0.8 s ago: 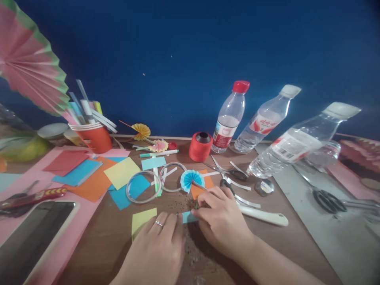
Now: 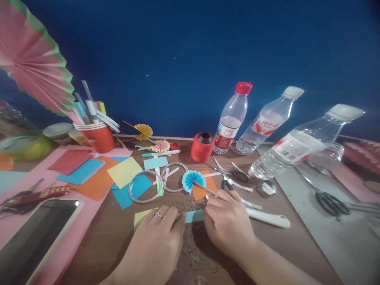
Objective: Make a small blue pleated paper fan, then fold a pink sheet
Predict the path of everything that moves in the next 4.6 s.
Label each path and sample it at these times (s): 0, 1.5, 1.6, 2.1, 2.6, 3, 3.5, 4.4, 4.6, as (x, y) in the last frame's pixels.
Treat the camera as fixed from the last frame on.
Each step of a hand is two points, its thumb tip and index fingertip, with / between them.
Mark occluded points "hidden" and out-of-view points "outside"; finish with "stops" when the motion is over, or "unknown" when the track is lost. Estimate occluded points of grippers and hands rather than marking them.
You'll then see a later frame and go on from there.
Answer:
left hand: (176, 228)/(182, 225) (177, 223)/(177, 233) (177, 221)/(177, 232) (169, 230)/(177, 234) (172, 236)/(179, 237) (174, 232)/(179, 239) (180, 223)/(181, 233) (180, 218)/(184, 220) (181, 220)/(187, 221)
right hand: (208, 210)/(214, 222) (203, 219)/(205, 225) (200, 217)/(199, 221) (200, 219)/(199, 224) (202, 224)/(207, 232) (198, 219)/(198, 226) (195, 221)/(194, 226) (189, 223)/(186, 228) (190, 222)/(184, 226)

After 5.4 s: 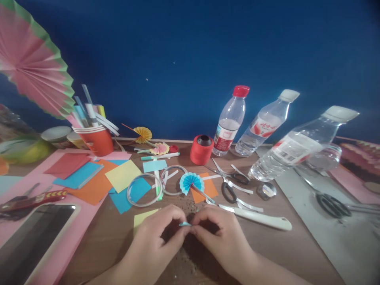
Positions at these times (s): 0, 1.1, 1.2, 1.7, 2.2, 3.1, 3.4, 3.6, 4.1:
light blue paper strip: (186, 225) (186, 223) (187, 224) (193, 231) (194, 236) (192, 252) stops
thin white tape roll: (144, 190) (144, 190) (144, 190) (144, 190) (144, 190) (142, 192) (167, 212) (169, 222) (177, 217)
left hand: (185, 226)/(183, 232) (186, 225)/(183, 232) (186, 226)/(182, 234) (187, 229)/(184, 236) (184, 239)/(187, 249) (145, 206)/(151, 203) (173, 225)/(167, 238) (182, 237)/(176, 249) (175, 225)/(170, 245)
right hand: (192, 228)/(193, 231) (194, 229)/(194, 234) (195, 227)/(194, 234) (197, 231)/(192, 218) (197, 220)/(196, 205) (198, 219)/(190, 215) (194, 230)/(187, 215) (193, 231)/(186, 222) (209, 215)/(213, 220)

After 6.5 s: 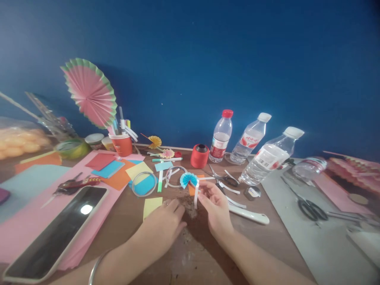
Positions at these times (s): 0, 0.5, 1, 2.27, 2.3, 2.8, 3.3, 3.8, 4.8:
light blue paper strip: hidden hidden (190, 205) (186, 198) (185, 198) (188, 199) (191, 202) stops
white strip of double-sided tape: (196, 194) (196, 195) (190, 195) hidden hidden (188, 197) stops
left hand: (183, 222)/(182, 221) (165, 217)/(177, 211) (191, 201)/(190, 189) (186, 193)/(182, 192) (185, 193)/(182, 192) (188, 198)/(187, 193) (191, 200)/(189, 194) (191, 199)/(187, 187) (190, 198)/(188, 189)
right hand: (198, 193)/(199, 186) (196, 194)/(197, 187) (190, 202)/(196, 195) (193, 204)/(190, 206) (192, 205)/(189, 207) (190, 199)/(198, 192) (192, 197)/(199, 191) (192, 197)/(198, 192) (191, 199)/(197, 194)

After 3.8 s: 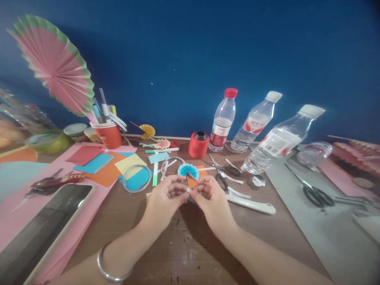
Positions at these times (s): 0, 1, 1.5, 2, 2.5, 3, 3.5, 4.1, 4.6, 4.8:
light blue paper strip: (190, 196) (189, 198) (185, 193) (182, 191) (181, 191) (180, 192) (180, 192) (182, 187) stops
white strip of double-sided tape: (189, 191) (189, 192) (187, 190) (182, 188) (182, 189) (181, 189) (182, 190) (183, 185) stops
left hand: (191, 192)/(185, 179) (189, 192)/(186, 181) (182, 185)/(175, 179) (178, 181)/(171, 178) (176, 182)/(170, 184) (175, 183)/(169, 184) (175, 181)/(169, 182) (189, 188)/(191, 189) (188, 187)/(194, 188) (189, 187)/(195, 189)
right hand: (192, 191)/(198, 185) (191, 193)/(196, 186) (189, 195)/(195, 187) (189, 193)/(191, 194) (189, 193)/(192, 194) (190, 193)/(192, 193) (189, 196)/(193, 195) (194, 192)/(196, 192) (195, 192)/(198, 195) (194, 191)/(199, 195)

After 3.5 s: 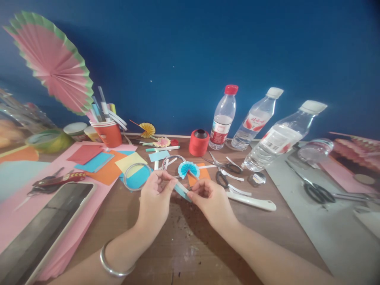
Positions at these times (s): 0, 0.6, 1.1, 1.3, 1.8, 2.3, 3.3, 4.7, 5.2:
light blue paper strip: (180, 190) (183, 185) (182, 186) (183, 186) (181, 184) (182, 186) (180, 185) (190, 186) (190, 190)
white strip of double-sided tape: (182, 188) (184, 182) (183, 183) (183, 183) (181, 182) (183, 184) (181, 183) (189, 183) (189, 186)
left hand: (175, 178)/(170, 180) (189, 186)/(191, 186) (188, 185)/(194, 185) (189, 185)/(195, 186) (185, 181)/(190, 182) (186, 182)/(190, 181) (180, 179)/(184, 178) (190, 188)/(190, 188) (190, 189)/(191, 190)
right hand: (189, 194)/(194, 193) (194, 189)/(197, 189) (195, 189)/(199, 192) (195, 189)/(200, 193) (194, 191)/(197, 188) (194, 190)/(197, 190) (193, 189)/(197, 188) (200, 191)/(196, 191) (198, 192)/(194, 195)

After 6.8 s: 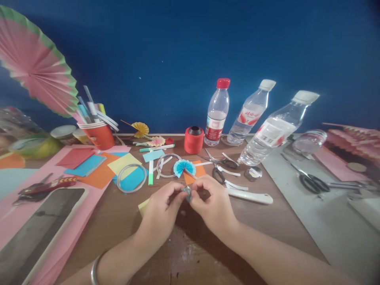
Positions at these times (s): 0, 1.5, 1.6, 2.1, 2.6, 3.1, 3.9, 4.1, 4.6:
light blue paper strip: (188, 193) (161, 174) (161, 174) (167, 177) (164, 177) (165, 178) stops
white strip of double-sided tape: (188, 190) (200, 175) (201, 173) hidden hidden hidden hidden hidden hidden
left hand: (186, 192)/(188, 196) (155, 172)/(156, 176) (154, 172)/(155, 176) (160, 173)/(161, 176) (158, 173)/(161, 174) (160, 173)/(164, 173) (162, 173)/(165, 175) (162, 174)/(165, 173) (161, 175)/(165, 174)
right hand: (195, 193)/(194, 196) (220, 175)/(219, 178) (223, 173)/(222, 176) (190, 187)/(189, 173) (191, 184)/(187, 189) (198, 180)/(191, 172) (191, 186)/(189, 186) (191, 185)/(189, 187) (190, 189)/(187, 189)

